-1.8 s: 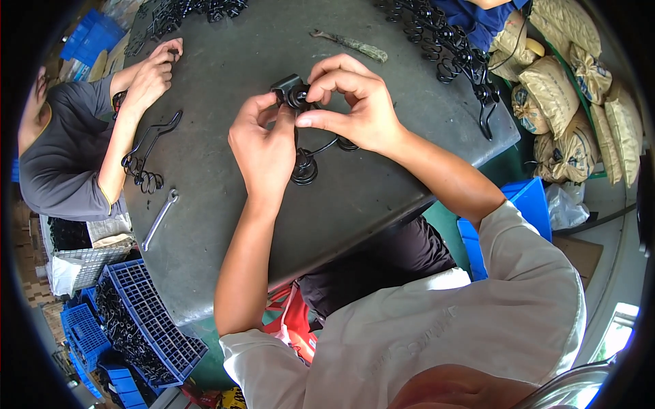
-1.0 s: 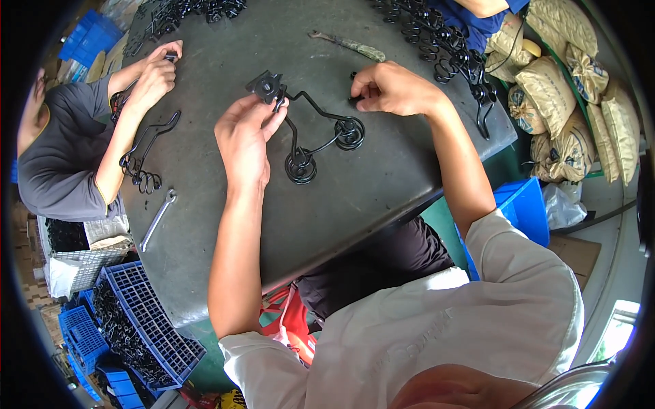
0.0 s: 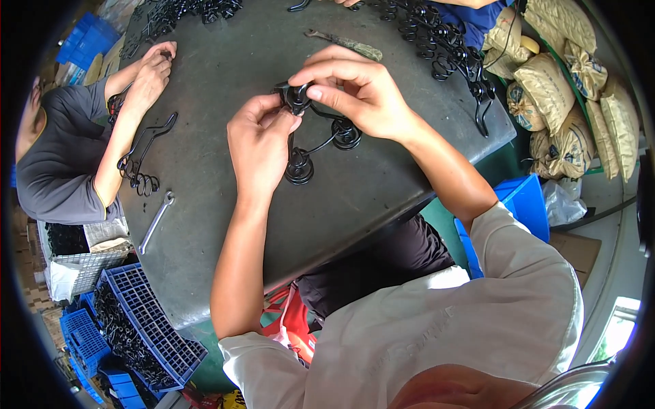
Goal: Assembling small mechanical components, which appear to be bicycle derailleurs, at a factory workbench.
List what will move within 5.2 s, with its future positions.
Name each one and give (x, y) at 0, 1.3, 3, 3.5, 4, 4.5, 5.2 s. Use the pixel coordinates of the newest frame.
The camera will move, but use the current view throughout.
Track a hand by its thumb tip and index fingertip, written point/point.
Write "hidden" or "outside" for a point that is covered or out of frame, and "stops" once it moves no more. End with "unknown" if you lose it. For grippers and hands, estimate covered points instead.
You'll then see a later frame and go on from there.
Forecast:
black metal clamp assembly: (293, 96) (293, 96) (261, 84) (264, 84) (271, 83) (262, 83) (256, 82)
small black clamp plate: (301, 94) (295, 91) (268, 90) (270, 89) (277, 87) (270, 87) (264, 87)
left hand: (288, 106)/(290, 100) (291, 104)/(294, 99) (259, 94)/(254, 84) (258, 94)/(252, 84) (262, 94)/(257, 84) (255, 94)/(248, 84) (248, 91)/(237, 81)
right hand: (312, 94)/(297, 84) (307, 94)/(292, 79) (285, 89)/(276, 80) (290, 90)/(279, 80) (296, 86)/(283, 78) (287, 91)/(284, 79) (278, 81)/(292, 82)

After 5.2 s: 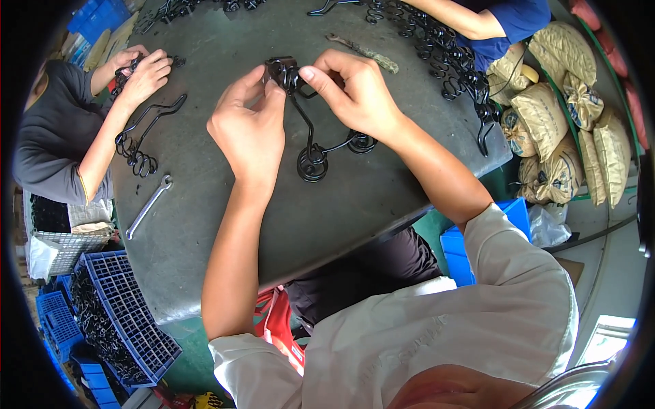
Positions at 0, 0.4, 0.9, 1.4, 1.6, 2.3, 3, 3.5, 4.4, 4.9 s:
black metal clamp assembly: (283, 74) (287, 74) (288, 75) (288, 74) (290, 72) (301, 77) (293, 74) (305, 61) (302, 62) (294, 83)
small black clamp plate: (292, 79) (296, 79) (298, 79) (297, 79) (298, 78) (308, 84) (312, 69) (323, 67) (318, 62) (309, 78)
small dark nut: (300, 78) (306, 78) (308, 78) (310, 81) (310, 82) (313, 86) hidden hidden hidden (318, 75)
left hand: (273, 80)/(262, 69) (277, 82)/(266, 71) (277, 82)/(266, 70) (277, 82)/(268, 70) (277, 80)/(268, 69) (286, 81)/(280, 66) (306, 80)/(314, 83) (267, 73)/(283, 92) (272, 70)/(283, 89) (273, 85)/(290, 87)
right hand: (306, 75)/(317, 80) (307, 80)/(326, 87) (310, 76)/(326, 88) (309, 80)/(326, 90) (310, 79)/(326, 86) (335, 43)/(330, 68) (316, 66)/(301, 50) (324, 57)/(313, 42) (314, 73)/(307, 48) (309, 98)/(300, 60)

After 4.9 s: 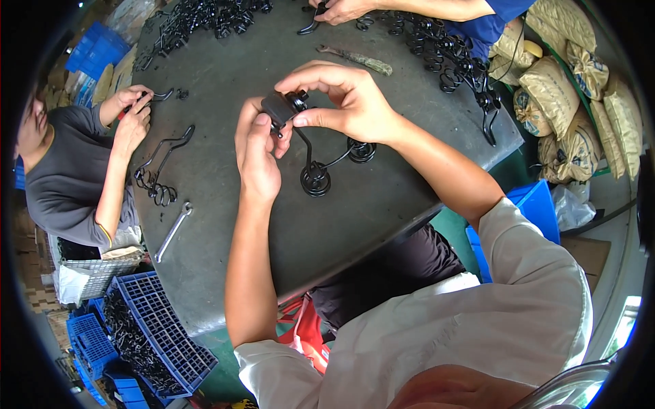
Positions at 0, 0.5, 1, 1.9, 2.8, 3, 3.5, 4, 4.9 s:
black metal clamp assembly: (283, 108) (278, 120) (275, 125) (268, 130) (273, 127) (273, 127) (273, 126) (274, 126) (279, 123)
small black clamp plate: (296, 101) (292, 113) (288, 121) (278, 127) (285, 125) (286, 124) (286, 123) (287, 125) hidden
left hand: (263, 114)/(282, 111) (268, 123)/(269, 115) (250, 116)/(266, 120) (242, 110)/(263, 125) (257, 105)/(276, 126) (255, 104)/(275, 125) (258, 105)/(272, 124) (263, 103)/(282, 127) (263, 100)/(284, 115)
right hand: (299, 120)/(282, 86) (296, 133)/(279, 99) (290, 105)/(309, 120) (293, 123)/(293, 114) (310, 125)/(296, 116) (304, 124)/(296, 113) (302, 125)/(299, 117) (309, 129)/(305, 126) (290, 124)/(284, 114)

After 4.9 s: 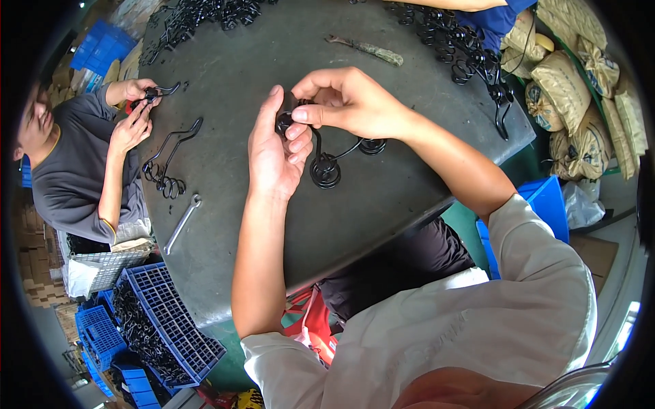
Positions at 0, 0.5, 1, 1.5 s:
black metal clamp assembly: (290, 113) (303, 105) (308, 100) (309, 98)
left hand: (273, 90)/(295, 106) (283, 99)/(309, 111) (298, 108)/(301, 102) (306, 116)/(294, 103)
right hand: (301, 114)/(295, 104) (307, 91)/(302, 103) (313, 85)/(312, 97) (315, 84)/(315, 93)

